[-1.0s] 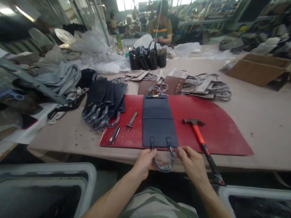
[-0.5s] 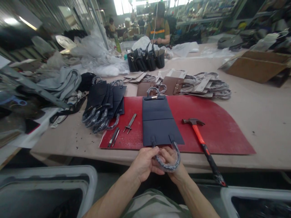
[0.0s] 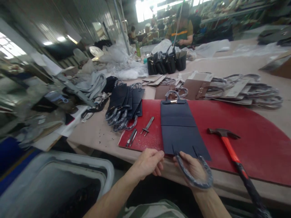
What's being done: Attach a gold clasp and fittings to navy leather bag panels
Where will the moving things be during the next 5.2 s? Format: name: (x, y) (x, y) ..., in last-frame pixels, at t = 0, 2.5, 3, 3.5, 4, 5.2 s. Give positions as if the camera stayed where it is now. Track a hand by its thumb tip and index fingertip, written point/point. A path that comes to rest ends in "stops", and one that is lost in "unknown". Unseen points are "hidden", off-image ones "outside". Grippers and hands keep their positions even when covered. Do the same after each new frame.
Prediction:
navy leather bag panel with handles: hidden (186, 108) (179, 122) (180, 122) (182, 123) (179, 125)
left hand: (163, 149)/(161, 161) (174, 124)/(171, 126) (168, 138)/(168, 141) (176, 146)/(175, 145) (172, 144)/(174, 146) (170, 151)/(173, 150)

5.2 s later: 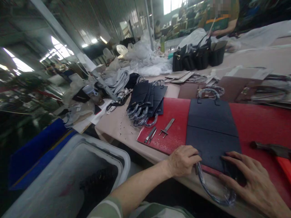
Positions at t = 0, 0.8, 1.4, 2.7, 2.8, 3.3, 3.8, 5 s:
dark steel punch chisel: (149, 135) (149, 135) (149, 135) (149, 135) (154, 135) (189, 143) (200, 150) (197, 155)
left hand: (196, 161)/(200, 160) (191, 163)/(199, 162) (186, 157)/(191, 154) (153, 136)/(148, 136) (157, 136)/(153, 136) (192, 143)/(186, 137) (203, 155)/(203, 151) (205, 160)/(204, 159)
right hand: (221, 171)/(222, 159) (216, 169)/(218, 159) (215, 169)/(218, 160) (215, 173)/(218, 162) (215, 172)/(218, 162) (215, 172)/(217, 162) (215, 171)/(219, 162) (228, 179)/(231, 172)

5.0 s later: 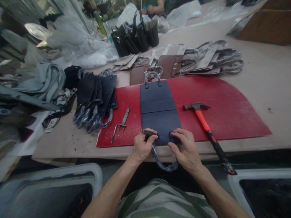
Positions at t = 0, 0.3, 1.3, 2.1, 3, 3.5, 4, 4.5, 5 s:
dark steel punch chisel: (149, 133) (150, 134) (146, 131) (142, 126) (144, 132) (145, 131) (146, 130) (149, 131) (153, 134)
left hand: (156, 135)/(155, 134) (156, 135)/(155, 132) (152, 133)/(151, 129) (149, 127)/(148, 126) (150, 134)/(149, 132) (150, 134)/(151, 131) (151, 134)/(152, 132) (153, 134)/(154, 132) (155, 137)/(156, 135)
right hand: (171, 142)/(172, 135) (186, 149)/(185, 147) (167, 146)/(167, 143) (156, 139)/(155, 144) (156, 139)/(153, 147) (155, 141)/(153, 148) (155, 141)/(153, 151) (154, 140)/(151, 150) (155, 147)/(155, 149)

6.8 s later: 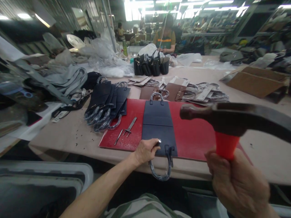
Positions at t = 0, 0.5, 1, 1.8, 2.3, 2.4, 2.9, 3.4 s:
dark steel punch chisel: (159, 142) (159, 143) (154, 144) (150, 139) (151, 138) stops
claw hammer with orange and black handle: (227, 154) (203, 152) (203, 156) stops
left hand: (158, 148)/(159, 147) (158, 148)/(160, 147) (156, 146)/(158, 145) (153, 142)/(154, 141) (155, 141)/(155, 139) stops
right hand: (203, 157)/(203, 161) (200, 148)/(203, 156) (179, 156)/(178, 157) (166, 160)/(167, 159) (158, 156)/(157, 159) (159, 153)/(157, 157) (160, 151)/(158, 151) (160, 151)/(159, 152)

